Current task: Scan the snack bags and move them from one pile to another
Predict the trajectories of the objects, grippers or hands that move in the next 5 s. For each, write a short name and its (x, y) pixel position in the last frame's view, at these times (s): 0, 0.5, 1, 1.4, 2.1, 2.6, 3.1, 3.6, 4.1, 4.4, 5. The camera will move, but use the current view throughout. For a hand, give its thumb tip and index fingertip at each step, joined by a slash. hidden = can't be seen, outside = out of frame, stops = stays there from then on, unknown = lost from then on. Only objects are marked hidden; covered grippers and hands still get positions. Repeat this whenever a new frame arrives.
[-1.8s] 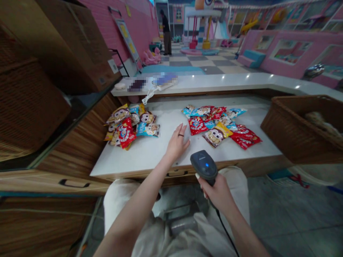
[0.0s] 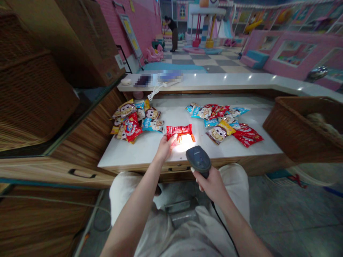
gray handheld barcode scanner: (199, 161) (201, 161) (196, 162) (201, 161) (223, 161) (210, 159) (198, 158) (194, 158) stops
red snack bag: (181, 133) (179, 135) (115, 133) (119, 135) stops
yellow snack bag: (220, 131) (220, 131) (220, 131) (220, 131) (223, 129) (181, 128) (181, 133) (181, 133) (181, 133) (182, 133) (179, 131)
left hand: (178, 134)/(175, 133) (177, 134)/(174, 134) (123, 138)/(112, 130) (137, 135)/(119, 125) (221, 140)/(222, 128) (176, 129)/(183, 127) (182, 137)/(181, 130) (175, 132)/(181, 131) (174, 130)/(181, 130) (180, 135)/(180, 129) (174, 131)/(177, 130)
right hand: (193, 170)/(197, 178) (195, 170)/(199, 178) (188, 172)/(194, 180) (193, 171)/(198, 178) (215, 170)/(220, 181) (202, 169)/(206, 176) (191, 168)/(196, 176) (188, 169)/(192, 174) (189, 169)/(193, 177) (189, 169)/(193, 176) (188, 169)/(190, 174)

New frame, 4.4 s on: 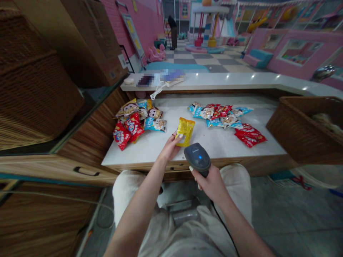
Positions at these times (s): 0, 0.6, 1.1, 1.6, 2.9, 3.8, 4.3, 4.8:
gray handheld barcode scanner: (198, 158) (197, 157) (197, 157) (198, 158) (218, 156) (203, 156) (204, 157) (206, 159)
yellow snack bag: (185, 132) (181, 130) (182, 131) (181, 131) (160, 116) stops
blue snack bag: (204, 112) (204, 112) (204, 112) (204, 112) (205, 110) (183, 137) (183, 137) (149, 110)
left hand: (183, 134)/(183, 128) (176, 131)/(180, 129) (183, 137)/(180, 133) (177, 131)/(179, 129) (206, 119)/(208, 110) (183, 133)/(182, 132) (183, 134)/(182, 132) (155, 115)/(152, 104)
right hand: (191, 168)/(196, 175) (190, 168)/(192, 173) (190, 168)/(194, 175) (192, 169)/(197, 176) (212, 165)/(216, 173) (197, 167)/(200, 174) (196, 168)/(200, 174) (197, 169)/(203, 178)

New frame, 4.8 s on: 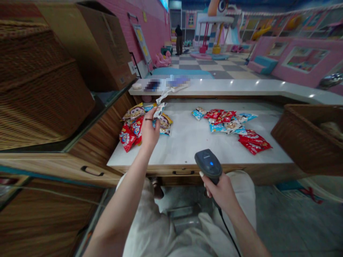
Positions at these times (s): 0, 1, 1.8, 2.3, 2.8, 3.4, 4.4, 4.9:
gray handheld barcode scanner: (208, 164) (218, 162) (212, 166) (209, 161) (212, 162) (213, 163) (230, 162) (226, 163)
blue snack bag: (155, 114) (146, 118) stops
blue snack bag: (199, 113) (199, 112) (189, 134) (188, 135) (189, 136) (160, 113) (146, 113) (146, 113)
red snack bag: (220, 117) (220, 117) (220, 117) (220, 117) (220, 117) (220, 117) (226, 115) (210, 123)
left hand: (160, 119)/(158, 108) (201, 119)/(200, 110) (181, 135)/(183, 134) (187, 139)/(182, 135) (187, 140)/(182, 136) (161, 121)/(159, 111) (224, 125)/(228, 112) (206, 122)/(206, 121)
right hand: (200, 174)/(205, 183) (212, 171)/(214, 177) (204, 177)/(209, 185) (201, 172)/(206, 180) (203, 172)/(208, 182) (202, 173)/(209, 185) (223, 170)/(226, 179) (219, 173)/(222, 181)

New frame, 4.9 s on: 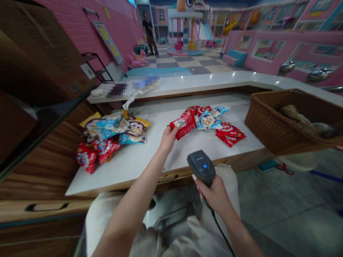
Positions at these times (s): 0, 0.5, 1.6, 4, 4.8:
gray handheld barcode scanner: (202, 166) (185, 169) (186, 168) (188, 171) (185, 169)
red snack bag: (184, 124) (168, 142) (164, 144) (136, 146) (136, 146)
red snack bag: (191, 111) (191, 111) (191, 111) hidden (173, 145)
left hand: (180, 123)/(181, 122) (161, 141)/(164, 139) (156, 141)/(160, 137) unknown
right hand: (195, 178)/(199, 186) (178, 182)/(183, 189) (178, 182)/(183, 188) (182, 184)/(187, 191) (178, 182)/(183, 190)

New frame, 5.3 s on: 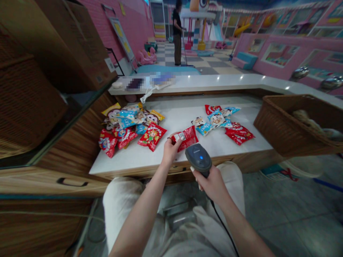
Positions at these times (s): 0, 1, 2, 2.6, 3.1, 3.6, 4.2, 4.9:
gray handheld barcode scanner: (199, 158) (197, 160) (212, 158) (214, 156) (208, 159) (199, 159) (199, 159) (208, 158)
red snack bag: (184, 138) (183, 140) (158, 114) (166, 115) stops
blue snack bag: (202, 126) (202, 126) (202, 126) (203, 124) (187, 131) (182, 132) (182, 133) (162, 118)
left hand: (182, 136)/(180, 134) (177, 135)/(179, 137) (182, 118)/(180, 115) (206, 132)/(201, 121) (175, 127)/(180, 129) (182, 133)/(180, 132) (182, 135)/(179, 133) (170, 122)/(162, 116)
right hand: (192, 169)/(197, 175) (190, 170)/(194, 177) (207, 167)/(209, 173) (210, 166)/(213, 173) (202, 168)/(205, 175) (194, 169)/(197, 176) (193, 169)/(197, 176) (202, 168)/(206, 174)

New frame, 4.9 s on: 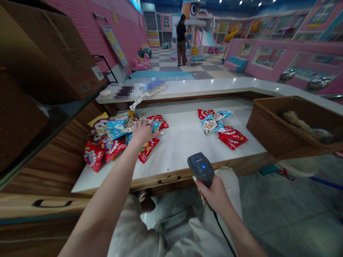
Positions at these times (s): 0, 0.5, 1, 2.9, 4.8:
gray handheld barcode scanner: (201, 168) (216, 165) (218, 166) (198, 169) (211, 168)
blue snack bag: (209, 124) (210, 123) (200, 123) (144, 117) (139, 123)
blue snack bag: (222, 115) (222, 115) (222, 115) (222, 115) (185, 140)
left hand: (161, 130)/(154, 124) (211, 131)/(207, 117) (200, 124)/(199, 120) (146, 120)/(145, 113) (183, 140)/(182, 135)
right hand: (195, 179)/(199, 185) (210, 175)/(213, 184) (211, 176)/(214, 184) (191, 181)/(195, 188) (205, 179)/(209, 188)

